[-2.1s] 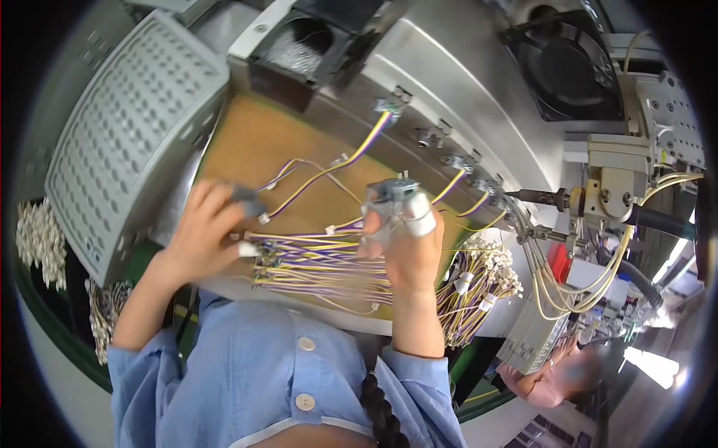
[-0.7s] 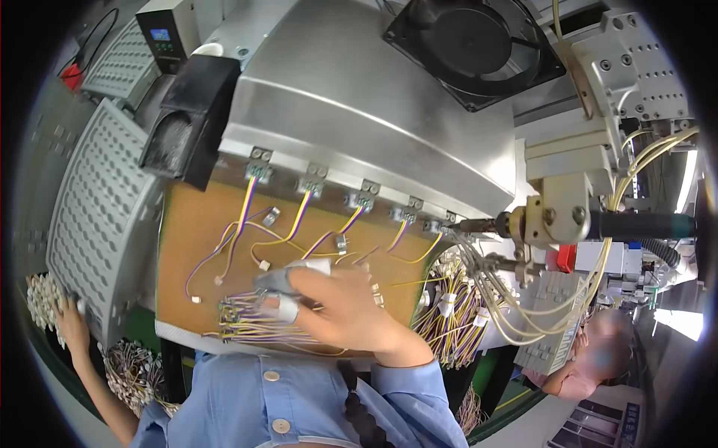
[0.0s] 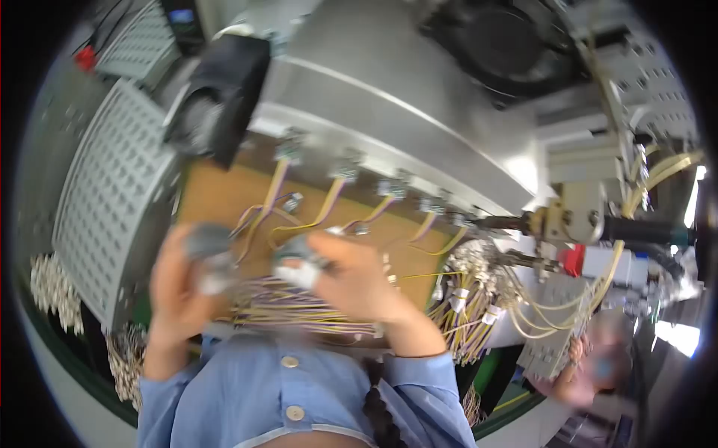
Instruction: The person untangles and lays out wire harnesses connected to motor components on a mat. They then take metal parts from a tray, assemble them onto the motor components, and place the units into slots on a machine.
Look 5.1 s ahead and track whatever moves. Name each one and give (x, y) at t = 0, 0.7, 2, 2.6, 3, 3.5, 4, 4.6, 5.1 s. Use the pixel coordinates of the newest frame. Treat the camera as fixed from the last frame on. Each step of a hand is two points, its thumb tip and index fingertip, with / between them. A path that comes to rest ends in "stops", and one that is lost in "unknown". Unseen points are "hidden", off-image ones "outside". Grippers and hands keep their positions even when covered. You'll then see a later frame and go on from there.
round metal motor part: (213, 263) (281, 286) (373, 245) (381, 194) (389, 188) stops
yellow-purple wire harness: (325, 274) (331, 287) (347, 274) (362, 243) (361, 237) stops
round metal motor part: hidden hidden hidden hidden hidden hidden (97, 268) (292, 298) (322, 314)
yellow-purple wire harness: hidden hidden hidden hidden hidden (342, 316) (358, 301) (339, 302) (350, 313)
left hand: (212, 276)/(212, 241) (256, 281)/(270, 262) (209, 272)/(215, 258) (229, 279)/(232, 269) (246, 301)/(245, 291) (88, 314)/(85, 291) (104, 279)/(85, 245) (269, 301)/(274, 284) (285, 314)/(297, 302)
right hand: (288, 275)/(292, 260) (295, 293)/(309, 287) (371, 263)/(362, 240) (396, 203)/(360, 196) (341, 303)/(357, 268) (302, 317)/(306, 300) (307, 298)/(318, 287) (314, 311)/(321, 306) (328, 322)/(324, 311)

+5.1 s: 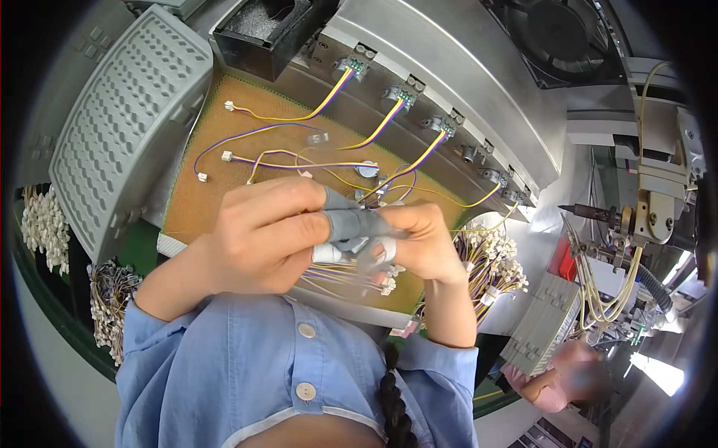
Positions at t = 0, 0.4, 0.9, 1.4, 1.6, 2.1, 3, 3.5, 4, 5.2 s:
empty gray plastic tray: (129, 123) (129, 123) (129, 123) (116, 138) (68, 118) hidden outside hidden hidden hidden
round metal motor part: (357, 241) (419, 199) (467, 158) hidden hidden hidden hidden hidden hidden hidden
yellow-purple wire harness: (387, 244) (404, 236) (439, 196) hidden hidden hidden hidden hidden hidden hidden
round metal motor part: hidden hidden hidden hidden hidden hidden (148, 18) (154, 64) (331, 246) (490, 182)
yellow-purple wire harness: hidden hidden hidden (313, 234) (319, 239) (331, 231) (377, 254) (393, 248) (378, 260) (459, 217)
left hand: (313, 238)/(334, 221) (342, 236)/(353, 174) (69, 197)/(53, 190) (73, 241)/(69, 229) (40, 252)/(34, 233) unknown
right hand: (362, 251)/(357, 241) (435, 210)/(398, 196) (482, 175)/(452, 162) (291, 227)/(286, 205) (291, 231)/(285, 207) (299, 219)/(295, 205) (326, 234)/(328, 227) (356, 229)/(354, 224) (340, 270)/(354, 259) (505, 197)/(481, 181)

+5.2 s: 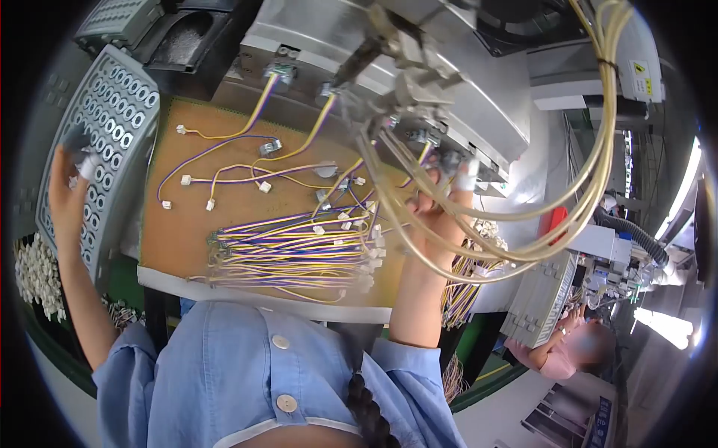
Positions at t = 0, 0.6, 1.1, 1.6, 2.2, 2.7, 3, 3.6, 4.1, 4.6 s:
round metal motor part: hidden (61, 152) (134, 195) (297, 252) (341, 266) (480, 202) (479, 173) hidden hidden hidden
yellow-purple wire harness: hidden (271, 231) (321, 229) (350, 261) (370, 270) (453, 232) (446, 209) hidden hidden hidden
round metal motor part: hidden hidden hidden hidden hidden hidden hidden hidden (72, 122) (174, 164)
yellow-purple wire harness: hidden hidden hidden hidden hidden hidden hidden (253, 220) (257, 193) (223, 170)
left hand: (88, 163)/(76, 136) (60, 156)/(59, 145) (129, 211)/(126, 171) (270, 262)/(287, 236) (294, 267)/(316, 255) (274, 246)/(263, 188) (213, 225)/(195, 174) (83, 146)/(75, 122) (70, 131)/(67, 116) (162, 182)/(169, 145)
right hand: (469, 176)/(440, 163) (239, 250)/(239, 231) (279, 246)/(280, 234) (308, 279)/(320, 265) (346, 277)/(340, 266) (489, 202)/(461, 191) (485, 192)/(470, 177) (231, 235)/(217, 210) (190, 194)/(204, 182) (186, 186)/(199, 179)

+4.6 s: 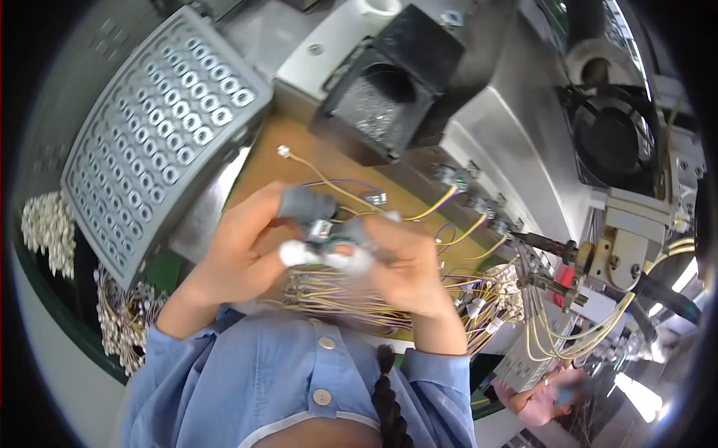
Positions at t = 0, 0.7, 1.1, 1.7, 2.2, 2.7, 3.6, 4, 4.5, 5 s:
round metal motor part: (321, 231) (339, 261) (428, 222) (449, 175) stops
yellow-purple wire harness: (376, 252) (380, 270) (398, 262) (409, 226) stops
round metal motor part: hidden hidden hidden hidden (149, 64) (319, 286) (379, 286) (471, 217) (479, 201) (479, 201)
yellow-purple wire harness: hidden hidden hidden (395, 283) (411, 295) (410, 299) (410, 300) (422, 251) (441, 238) (441, 238)
left hand: (304, 247)/(318, 209) (298, 252)/(322, 233) (304, 269)/(325, 241) (129, 66)/(128, 42) (147, 70)/(144, 58) (313, 296)/(331, 270) (355, 292)/(376, 276) (340, 283)/(338, 243) (210, 204)/(190, 159) (136, 73)/(139, 58)
right hand: (333, 258)/(343, 249) (347, 267)/(343, 256) (457, 227)/(408, 210) (359, 281)/(375, 251) (370, 303)/(375, 286) (360, 307)/(373, 298) (381, 303)/(375, 285) (490, 238)/(451, 217) (401, 296)/(409, 272) (326, 285)/(324, 274)

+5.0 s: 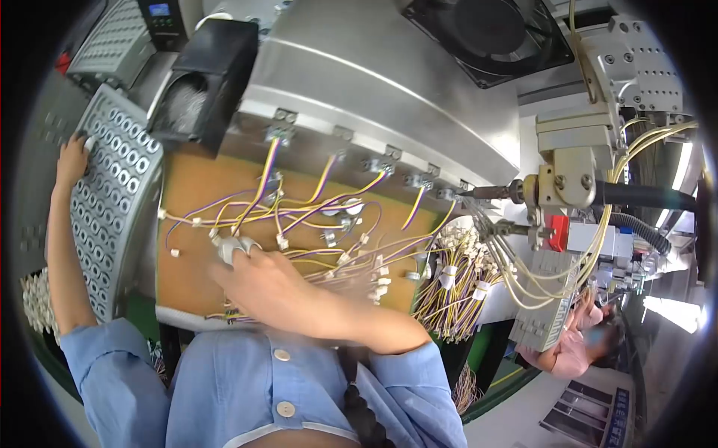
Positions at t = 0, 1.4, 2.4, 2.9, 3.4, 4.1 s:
round metal motor part: (85, 143) (264, 247) (297, 291) (316, 276) (375, 168) (381, 166)
yellow-purple wire harness: (286, 280) (322, 253) (336, 288) (347, 295) (355, 215) (354, 215)
left hand: (80, 151)/(80, 137) (258, 260)/(258, 224) (263, 286)/(276, 269) (285, 283)/(299, 257) (201, 257)/(175, 216) (108, 140)/(105, 120)
right hand: (236, 282)/(229, 270) (288, 263)/(292, 254) (312, 302)/(312, 292) (317, 286)/(307, 266) (394, 172)/(355, 169) (262, 279)/(251, 263)

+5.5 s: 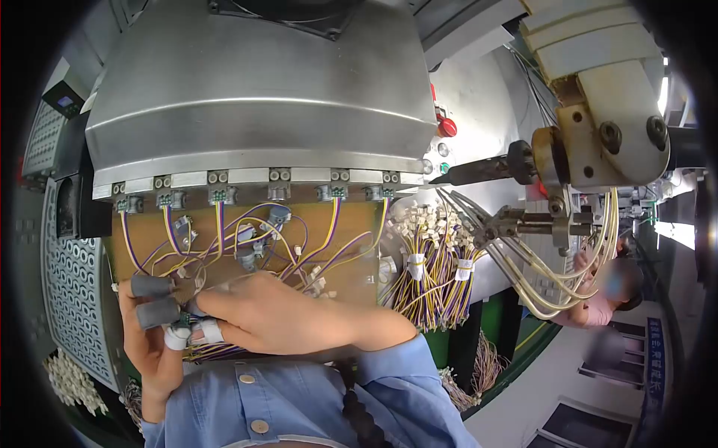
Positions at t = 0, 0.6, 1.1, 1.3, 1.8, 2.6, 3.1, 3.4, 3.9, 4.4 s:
round metal motor part: (177, 325) (175, 337) (189, 359) (196, 365) (196, 315) hidden hidden hidden (264, 199) (264, 199)
yellow-purple wire harness: (241, 319) (242, 329) (251, 342) (251, 349) (248, 331) hidden hidden hidden (264, 263) (264, 263)
round metal motor part: hidden hidden hidden hidden hidden (51, 262) (53, 299) (161, 342) (213, 356) (237, 356)
yellow-purple wire harness: hidden hidden hidden hidden hidden (221, 313) (187, 327) (209, 347) (260, 351) (273, 356)
left hand: (182, 326)/(168, 304) (183, 345)/(174, 314) (190, 361)/(187, 343) (191, 356)/(188, 343) (191, 350)/(170, 313) (51, 267)/(46, 259) (51, 309)/(39, 284) (162, 353)/(149, 328) (190, 358)/(188, 348) (219, 363)/(211, 345)
right hand: (213, 329)/(213, 308) (205, 353)/(212, 338) (213, 371)/(228, 355) (220, 367)/(228, 359) (228, 318)/(216, 302) (206, 322)/(197, 307) (178, 341)/(172, 326) (186, 356)/(201, 343) (234, 365)/(238, 356) (250, 361)/(235, 341)

